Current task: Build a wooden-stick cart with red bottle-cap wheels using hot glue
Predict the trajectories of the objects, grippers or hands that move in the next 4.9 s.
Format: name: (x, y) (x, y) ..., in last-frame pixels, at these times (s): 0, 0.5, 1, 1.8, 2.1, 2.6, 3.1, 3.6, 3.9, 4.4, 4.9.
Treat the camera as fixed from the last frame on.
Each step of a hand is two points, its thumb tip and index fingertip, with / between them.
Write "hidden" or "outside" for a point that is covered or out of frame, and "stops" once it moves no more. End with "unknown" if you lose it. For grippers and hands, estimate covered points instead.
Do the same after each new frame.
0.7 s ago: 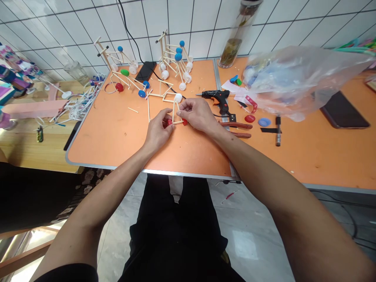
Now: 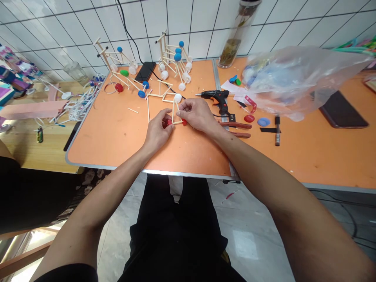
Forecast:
wooden-stick cart with red wheels and white cap: (169, 105) (169, 106) (169, 106) (169, 106) (169, 105) (163, 99) (166, 97) (167, 96) stops
left hand: (169, 127)/(172, 112) (170, 127)/(173, 112) (169, 127)/(173, 112) (169, 126)/(172, 111) (168, 122)/(166, 106) (171, 113)/(158, 100) (179, 109)/(160, 95) (174, 100)/(162, 96) (163, 81)/(157, 94) (167, 89)/(158, 98) (165, 93)/(158, 97)
right hand: (178, 114)/(180, 114) (177, 113)/(180, 114) (177, 114)/(180, 114) (177, 109)/(180, 112) (176, 107)/(180, 111) (168, 116)/(174, 109) (169, 105)/(175, 103) (171, 100)/(180, 103) (173, 100)/(181, 105) (174, 98)/(183, 104) (173, 97)/(184, 103)

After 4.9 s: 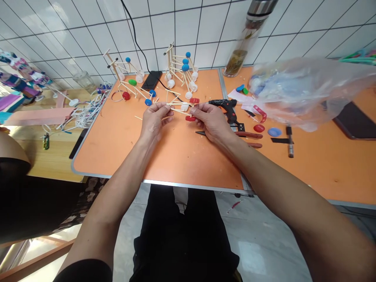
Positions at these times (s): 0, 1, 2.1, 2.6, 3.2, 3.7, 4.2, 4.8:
wooden-stick cart with red wheels and white cap: (178, 107) (178, 106) (178, 106) (177, 106) (176, 107) (178, 107) (179, 105) (192, 108)
left hand: (174, 102)/(166, 106) (175, 99)/(167, 107) (172, 102)/(166, 108) (169, 102)/(165, 108) (169, 102)/(164, 108) (173, 100)/(165, 107) (174, 95)/(167, 102) (189, 110)/(183, 101)
right hand: (182, 107)/(192, 112) (184, 107)/(191, 111) (183, 108)/(189, 110) (187, 101)/(192, 110) (185, 104)/(192, 113) (184, 106)/(192, 117) (185, 109)/(192, 112) (186, 120)/(190, 119)

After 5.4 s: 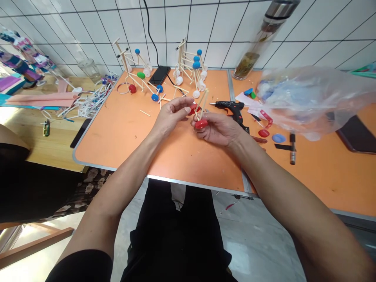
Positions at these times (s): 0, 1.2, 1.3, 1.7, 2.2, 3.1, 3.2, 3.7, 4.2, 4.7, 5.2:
wooden-stick cart with red wheels and white cap: (199, 108) (185, 104) (183, 103) (179, 104) (178, 104) (185, 112) stops
left hand: (194, 108)/(191, 102) (183, 91)/(176, 103) (180, 88)/(173, 100) (176, 89)/(168, 100) (176, 90)/(167, 101) (190, 104)/(188, 112) (191, 105)/(189, 114) (183, 108)/(178, 112) (185, 110)/(181, 115) (182, 108)/(183, 114) (188, 108)/(188, 114)
right hand: (192, 118)/(197, 119) (193, 103)/(200, 114) (193, 103)/(200, 113) (214, 89)/(220, 98) (284, 49)/(288, 59) (254, 74)/(252, 85) (253, 76)/(251, 84) (231, 76)/(233, 88) (224, 85)/(229, 91) (203, 107)/(207, 104) (195, 117)/(191, 113)

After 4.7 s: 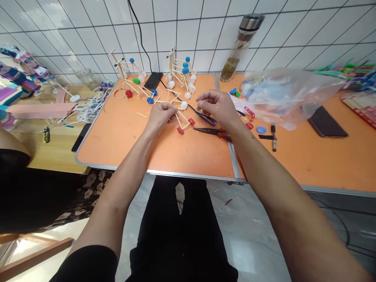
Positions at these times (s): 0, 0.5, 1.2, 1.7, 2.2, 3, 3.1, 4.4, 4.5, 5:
wooden-stick cart with red wheels and white cap: (176, 113) (181, 110) (181, 103) (186, 102) (184, 104) (176, 105) (177, 105) (185, 109) stops
single wooden stick: hidden hidden (174, 92) (174, 92) (174, 92) (175, 92) (177, 93) (187, 100) (187, 100) (184, 100)
left hand: (176, 109)/(177, 113) (181, 108)/(181, 113) (154, 91)/(152, 97) unknown
right hand: (194, 106)/(197, 104) (188, 116)/(184, 113) (186, 119)/(186, 122) (187, 118)/(186, 121) (186, 120)/(186, 123) (187, 121)/(186, 123) (187, 120)/(187, 122) (192, 109)/(193, 113) stops

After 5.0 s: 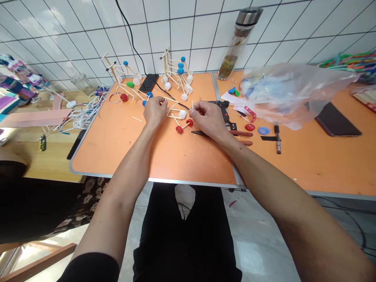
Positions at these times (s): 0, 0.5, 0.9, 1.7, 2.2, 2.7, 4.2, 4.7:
single wooden stick: (179, 103) (192, 111) (190, 115) (191, 111) (193, 114) (192, 113) (188, 114) (192, 110)
left hand: (163, 103)/(166, 104) (166, 114)/(164, 117) (176, 120)/(173, 127) (174, 123)/(171, 127) (178, 127)/(175, 129) (175, 130)/(177, 132) (178, 128)/(178, 128) (175, 129)/(171, 119)
right hand: (191, 111)/(193, 115) (193, 114)/(192, 118) (191, 118)/(189, 121) (187, 113)/(189, 119) (180, 110)/(192, 114) (183, 109)/(193, 113) (176, 110)/(188, 115) (180, 102)/(192, 109)

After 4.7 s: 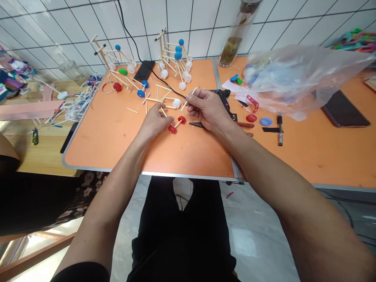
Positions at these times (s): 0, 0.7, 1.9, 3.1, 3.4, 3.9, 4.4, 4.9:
left hand: (172, 120)/(167, 110) (178, 117)/(177, 116) (182, 114)/(178, 113) (180, 110)/(176, 112) (179, 108)/(174, 114) (181, 109)/(177, 113) (176, 111)/(174, 114) (179, 110)/(176, 110)
right hand: (176, 91)/(190, 99) (170, 95)/(186, 100) (179, 86)/(192, 97) (180, 83)/(194, 96) (174, 90)/(188, 96) (172, 91)/(191, 96) (169, 95)/(187, 100) (175, 87)/(192, 96)

